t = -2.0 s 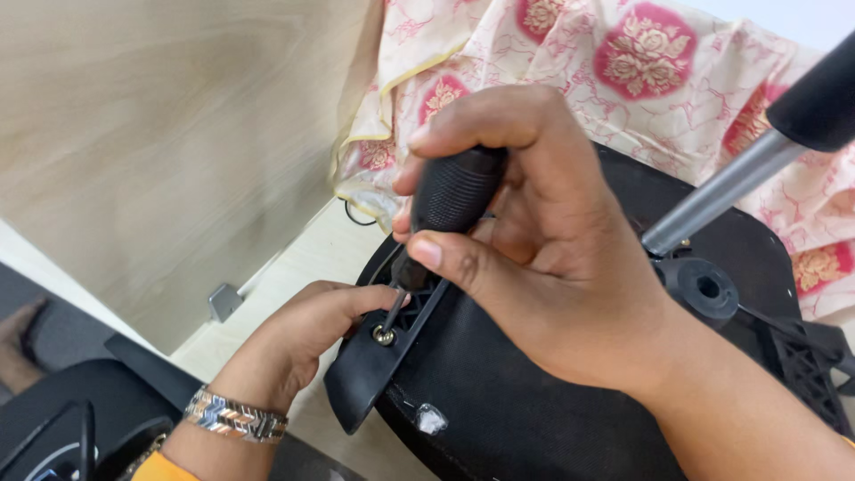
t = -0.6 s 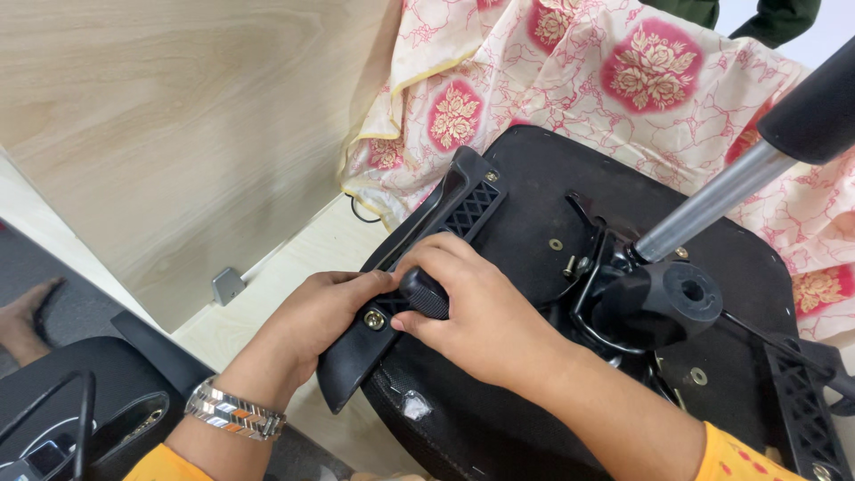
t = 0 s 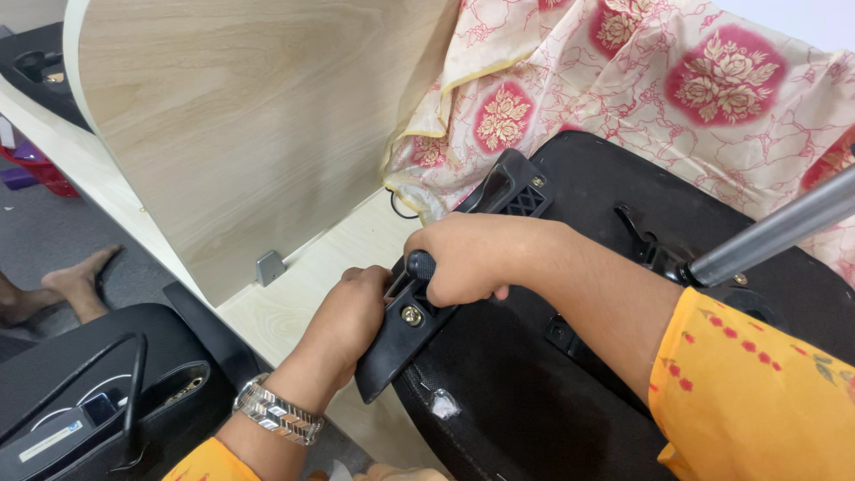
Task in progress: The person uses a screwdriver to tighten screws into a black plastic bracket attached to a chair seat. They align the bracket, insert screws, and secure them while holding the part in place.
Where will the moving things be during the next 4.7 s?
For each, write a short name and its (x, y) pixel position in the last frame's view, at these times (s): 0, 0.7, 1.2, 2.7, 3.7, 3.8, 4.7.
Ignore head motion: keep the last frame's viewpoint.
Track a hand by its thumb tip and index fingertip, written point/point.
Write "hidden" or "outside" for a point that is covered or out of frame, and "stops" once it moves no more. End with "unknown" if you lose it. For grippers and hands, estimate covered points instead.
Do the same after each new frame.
black-handled screwdriver: (421, 266) (421, 268) (438, 261) (439, 296) (432, 292) (430, 287) (416, 277)
black plastic armrest bracket: (448, 267) (450, 270) (443, 261) (443, 278) (430, 281) (431, 278) (421, 274)
black office chair seat: (621, 327) (621, 327) (620, 331) (629, 455) (627, 457) (630, 461) (600, 401)
brass screw: (412, 315) (412, 315) (412, 315) (397, 284) (398, 297) (395, 296) (390, 293)
left hand: (379, 272)/(398, 282) (407, 411)/(416, 416) (396, 356)/(437, 352) (419, 341)/(419, 348) (418, 352)/(419, 348) (417, 352)/(419, 351) (407, 344)/(411, 340)
right hand: (443, 294)/(432, 281) (446, 290)/(438, 279) (444, 292)/(422, 265) (423, 305)/(404, 272) (426, 321)/(392, 290) (420, 322)/(389, 287) (429, 315)/(393, 283)

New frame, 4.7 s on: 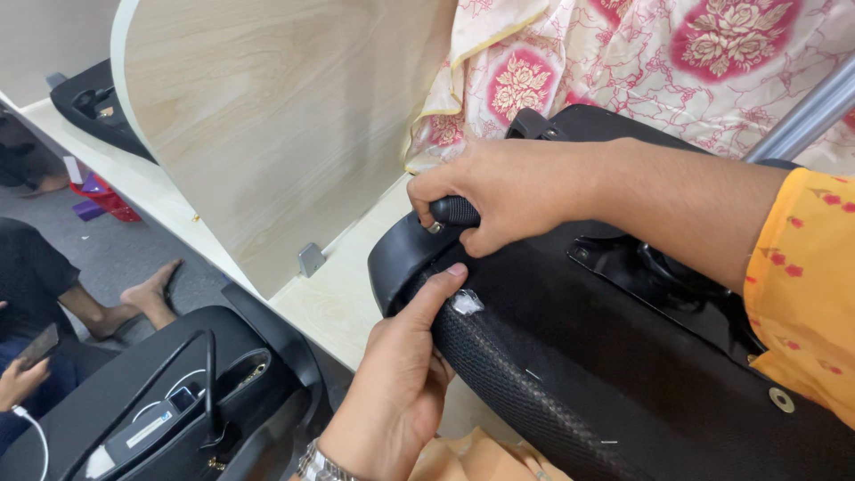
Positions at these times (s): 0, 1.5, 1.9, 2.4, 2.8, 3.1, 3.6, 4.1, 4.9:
black-handled screwdriver: (457, 211) (473, 206) (478, 204) (495, 202) (477, 213) (469, 223) (470, 217) (478, 207) (469, 221)
black office chair seat: (655, 294) (636, 266) stops
brass screw: (434, 227) (437, 216) (437, 216) (446, 220) (437, 208) (438, 214) (435, 208) (431, 202) (441, 205)
left hand: (455, 270)/(458, 274) (402, 351)/(415, 353) (430, 209)/(411, 217) (446, 223)/(425, 242) (444, 229)/(409, 251) (435, 230)/(401, 247) (446, 236)/(433, 251) (454, 259)/(435, 225) (415, 240)/(448, 206)
right hand: (473, 246)/(435, 219) (455, 262)/(386, 211) (460, 252)/(409, 198) (472, 248)/(446, 210) (446, 228)/(439, 203) (448, 239)/(438, 213) (445, 228)/(450, 216) (450, 226)/(448, 211) (449, 235)/(451, 218)

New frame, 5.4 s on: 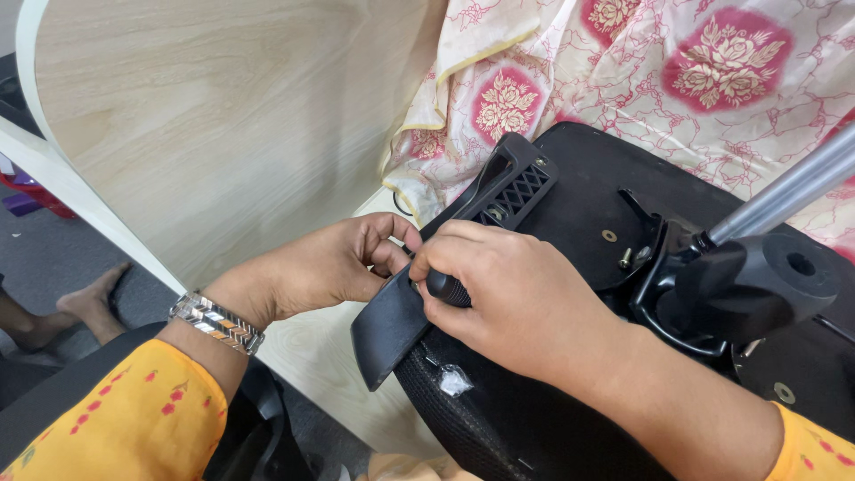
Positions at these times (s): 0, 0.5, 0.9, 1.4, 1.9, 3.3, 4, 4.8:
black-handled screwdriver: (450, 287) (470, 317) (532, 316) (535, 317) (535, 322) (554, 322) (564, 366) (526, 350)
left hand: (406, 299)/(421, 256) (406, 295)/(411, 263) (399, 289)/(422, 252) (400, 297)/(418, 261) (399, 291)/(416, 290) (402, 295)/(424, 291) (402, 288)/(422, 293) (423, 263)/(401, 312)
right hand: (424, 302)/(422, 283) (452, 338)/(433, 285) (435, 329)/(426, 281) (442, 335)/(433, 293) (437, 335)/(432, 298) (441, 327)/(427, 308) (444, 344)/(428, 289) (441, 342)/(434, 298)

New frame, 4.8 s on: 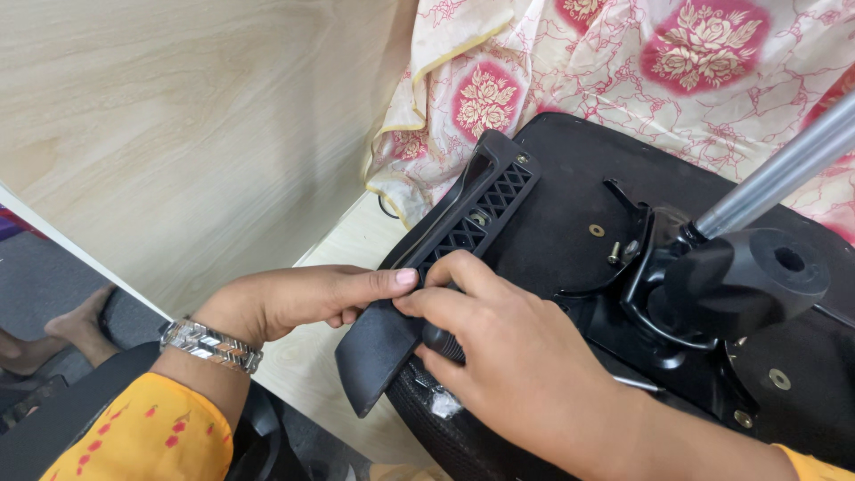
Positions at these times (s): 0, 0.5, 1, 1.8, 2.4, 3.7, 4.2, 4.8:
black-handled screwdriver: (508, 358) (498, 363) (438, 311) (404, 318) (423, 293) (433, 301) (426, 294) (432, 308)
left hand: (401, 273)/(384, 323) (403, 274)/(413, 299) (408, 254)/(401, 305) (396, 255)/(402, 292) (399, 255)/(406, 298) (407, 254)/(405, 304) (405, 250)/(408, 297) (409, 252)/(401, 307)
right hand: (420, 356)/(410, 311) (425, 367)/(397, 303) (401, 330)/(391, 305) (387, 331)/(394, 309) (389, 319)/(400, 301) (392, 332)/(384, 304) (377, 322)/(379, 287) (401, 330)/(402, 309)

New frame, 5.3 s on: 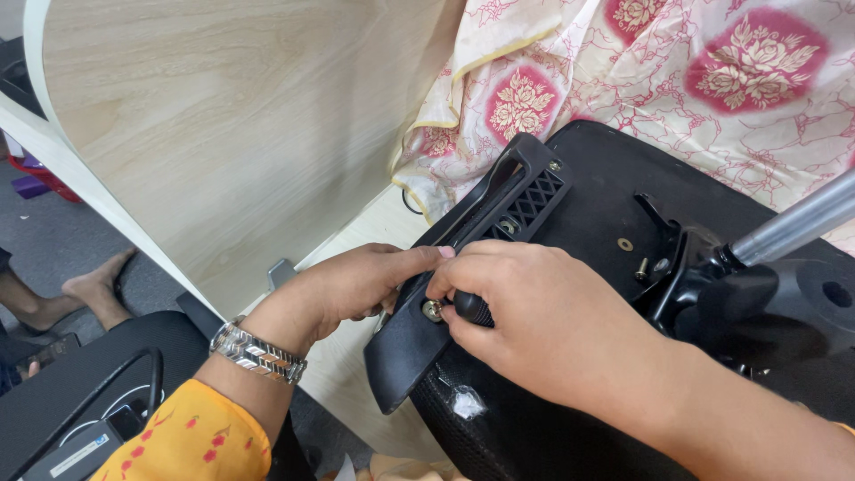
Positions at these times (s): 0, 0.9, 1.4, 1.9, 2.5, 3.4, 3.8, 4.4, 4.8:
black-handled screwdriver: (474, 307) (467, 325) (469, 313) (465, 316) (467, 315) (468, 316) (466, 313) (468, 317) (475, 317)
right hand: (447, 322)/(445, 301) (443, 329)/(447, 316) (441, 324)/(451, 312) (444, 328)/(438, 308) (441, 326)/(442, 307) (439, 322)/(458, 311) (434, 323)/(453, 302) (448, 326)/(458, 320) (449, 330)/(449, 307)

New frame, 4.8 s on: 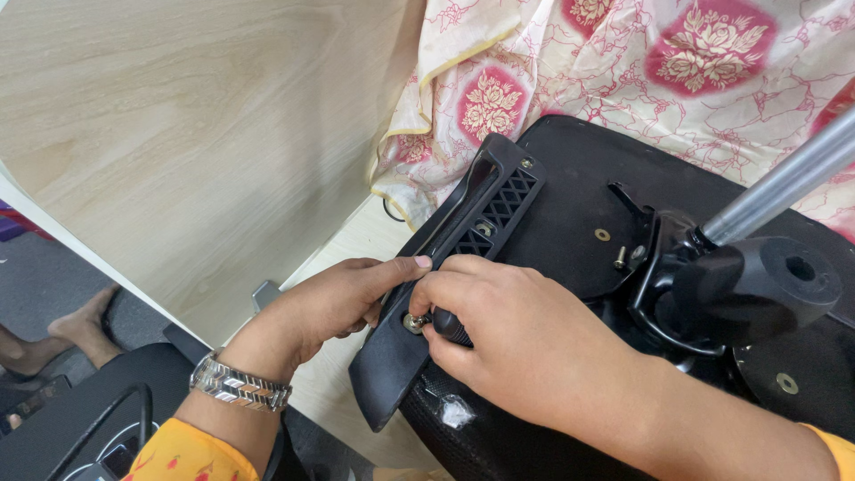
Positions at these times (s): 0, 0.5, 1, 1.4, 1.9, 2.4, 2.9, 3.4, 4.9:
left hand: (422, 258)/(408, 310) (427, 261)/(404, 308) (424, 258)/(406, 308) (424, 263)/(408, 306) (426, 260)/(404, 309) (420, 262)/(411, 307) (424, 265)/(414, 308) (422, 259)/(415, 298) (398, 308)/(402, 289)
right hand: (428, 342)/(426, 318) (426, 342)/(432, 321) (416, 334)/(425, 309) (413, 331)/(439, 323) (422, 337)/(426, 317) (424, 336)/(422, 305) (412, 330)/(433, 313) (411, 332)/(427, 321) (426, 333)/(430, 320)

